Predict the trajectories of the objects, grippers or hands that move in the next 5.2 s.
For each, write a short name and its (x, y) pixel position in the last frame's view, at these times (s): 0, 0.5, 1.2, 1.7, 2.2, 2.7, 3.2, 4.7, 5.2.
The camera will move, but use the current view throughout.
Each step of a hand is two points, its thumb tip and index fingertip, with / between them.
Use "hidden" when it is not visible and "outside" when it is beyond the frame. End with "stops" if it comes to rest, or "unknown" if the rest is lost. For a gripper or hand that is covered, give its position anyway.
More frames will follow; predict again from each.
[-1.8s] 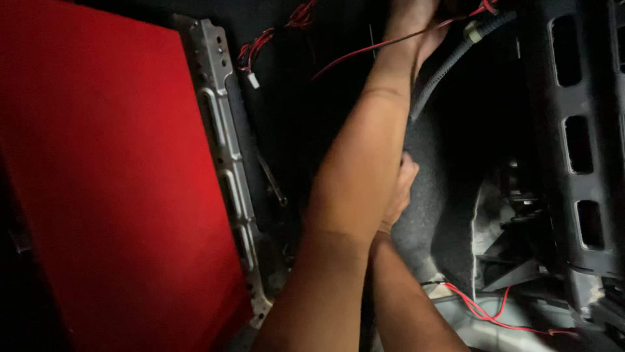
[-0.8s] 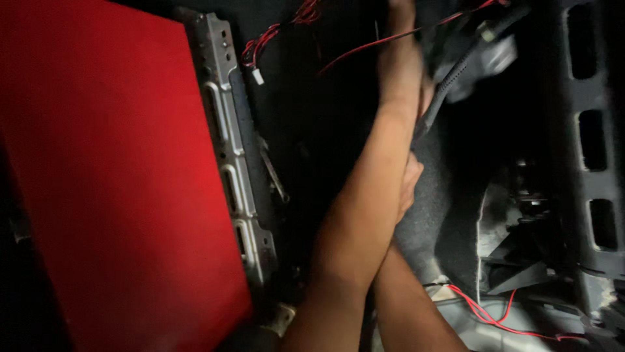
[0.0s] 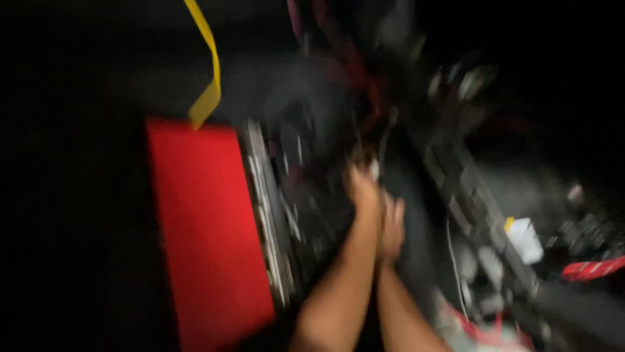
dark floor carpet with grey felt backing: (410, 196) (410, 225) (402, 212) (384, 219) (413, 224) (420, 214) (416, 207) (419, 224) (394, 201)
left hand: (349, 152)/(361, 142) (375, 185)/(363, 183) (465, 168)/(484, 172) (463, 175)/(472, 181) (442, 241)/(408, 191) (437, 242)/(408, 195) (452, 145)/(463, 154) (483, 191)/(470, 174) (450, 138)/(469, 172)
right hand: (368, 207)/(385, 194) (364, 228)/(377, 209) (396, 346)/(397, 315) outside (428, 333)/(449, 320) (475, 308)/(469, 309) (461, 293)/(460, 300) (480, 308)/(487, 318) outside/(598, 340)

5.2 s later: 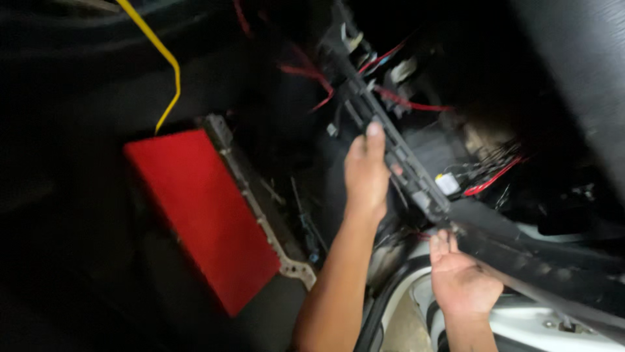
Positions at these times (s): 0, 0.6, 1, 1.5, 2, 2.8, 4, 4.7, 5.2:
dark floor carpet with grey felt backing: (347, 171) (359, 169) (363, 174) (365, 171) (365, 162) (382, 153) (338, 147) (332, 152) (333, 160)
left hand: (376, 123)/(390, 142) (379, 136)/(382, 155) (381, 128)/(396, 129) (380, 128)/(375, 102) (373, 145)/(368, 129) (381, 145)/(387, 133) (377, 118)/(372, 98) (368, 122)/(361, 109) (375, 121)/(367, 105)
right hand: (494, 248)/(466, 220) (491, 260)/(480, 235) (493, 271)/(489, 251) (495, 261)/(488, 240) (492, 268)/(493, 254) (501, 275)/(504, 278) (492, 278)/(491, 262) (500, 273)/(493, 236) (448, 248)/(442, 235)

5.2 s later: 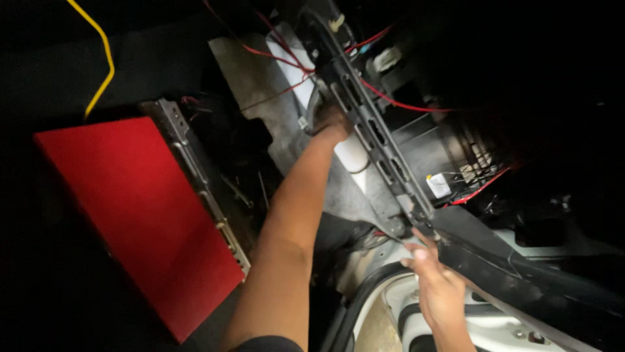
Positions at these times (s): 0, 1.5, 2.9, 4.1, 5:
dark floor carpet with grey felt backing: (308, 156) (307, 149) (310, 148) (290, 157) (290, 157)
left hand: (353, 118)/(345, 100) (358, 133)/(341, 93) (346, 160)/(336, 150) (390, 183)/(397, 184) (418, 213)/(406, 213)
right hand: (421, 255)/(416, 241) (386, 242)/(389, 235) (395, 233)/(393, 246) (384, 215)/(398, 210) (403, 204)/(409, 200)

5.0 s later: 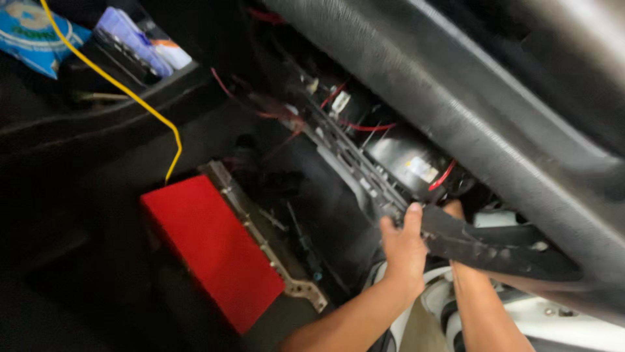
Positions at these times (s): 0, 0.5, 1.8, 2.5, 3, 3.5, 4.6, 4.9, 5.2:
black plastic blower motor housing: (395, 161) (393, 163) (382, 168) (384, 165) (380, 161) (378, 171) (370, 174) stops
grey sleeved cable with white connector: hidden hidden hidden hidden (249, 107) (282, 137) hidden hidden hidden
left hand: (413, 208)/(408, 211) (406, 204)/(403, 211) (333, 192)/(321, 178) (338, 200)/(317, 179) (293, 122)/(287, 101) (315, 154)/(324, 159) (329, 184)/(328, 183) (324, 177)/(324, 182) (323, 173)/(319, 179)
right hand: (417, 208)/(424, 204) (427, 210)/(434, 209) (411, 215)/(409, 228) (435, 220)/(434, 217) (431, 246)/(427, 264) (425, 259)/(420, 271) (436, 259)/(426, 260) (415, 264)/(413, 267) (408, 262)/(403, 260)

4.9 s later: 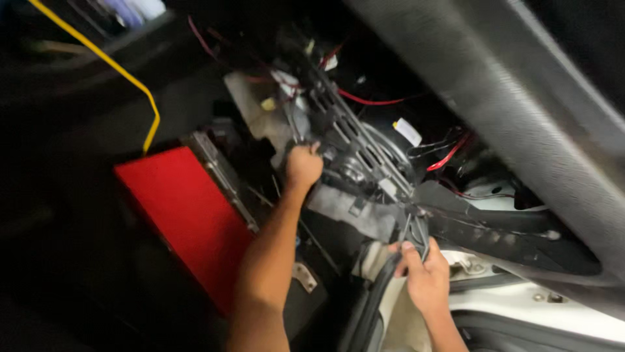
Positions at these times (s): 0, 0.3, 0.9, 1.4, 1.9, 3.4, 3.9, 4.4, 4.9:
left hand: (318, 153)/(318, 158) (316, 148)/(312, 155) (308, 125)/(315, 139) (296, 102)/(303, 96) (296, 87)/(319, 91) (314, 128)/(312, 147) (317, 151)/(313, 160) (309, 116)/(302, 127) (305, 123)/(299, 133)
right hand: (409, 244)/(406, 247) (402, 242)/(397, 240) (365, 251)/(382, 219) (310, 285)/(307, 266) (388, 225)/(411, 222) (382, 227)/(383, 232) (396, 230)/(399, 247) (387, 219)/(376, 223) (457, 174)/(452, 177)

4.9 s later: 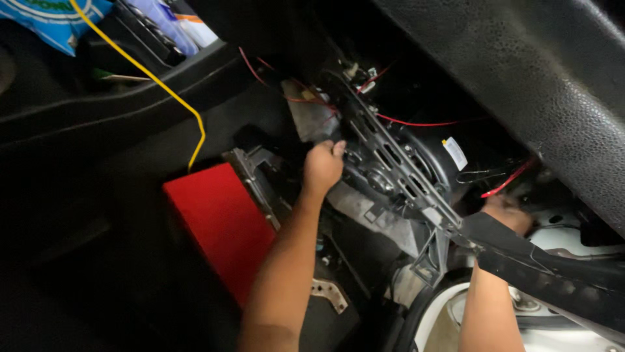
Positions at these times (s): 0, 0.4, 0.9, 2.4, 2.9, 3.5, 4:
black plastic blower motor housing: (400, 166) (400, 164) (395, 166) (416, 158) (413, 155) (384, 161) (390, 163)
left hand: (343, 140)/(336, 150) (343, 142)/(335, 152) (340, 152)/(329, 160) (363, 167)/(364, 162) (382, 167)/(382, 162) (437, 234)/(439, 251) (426, 227)/(423, 236)
right hand: (507, 195)/(501, 198) (485, 173)/(481, 179) (482, 172)/(478, 177) (501, 209)/(496, 212) (488, 196)/(483, 199) (475, 196)/(472, 197) (476, 195)/(472, 196)

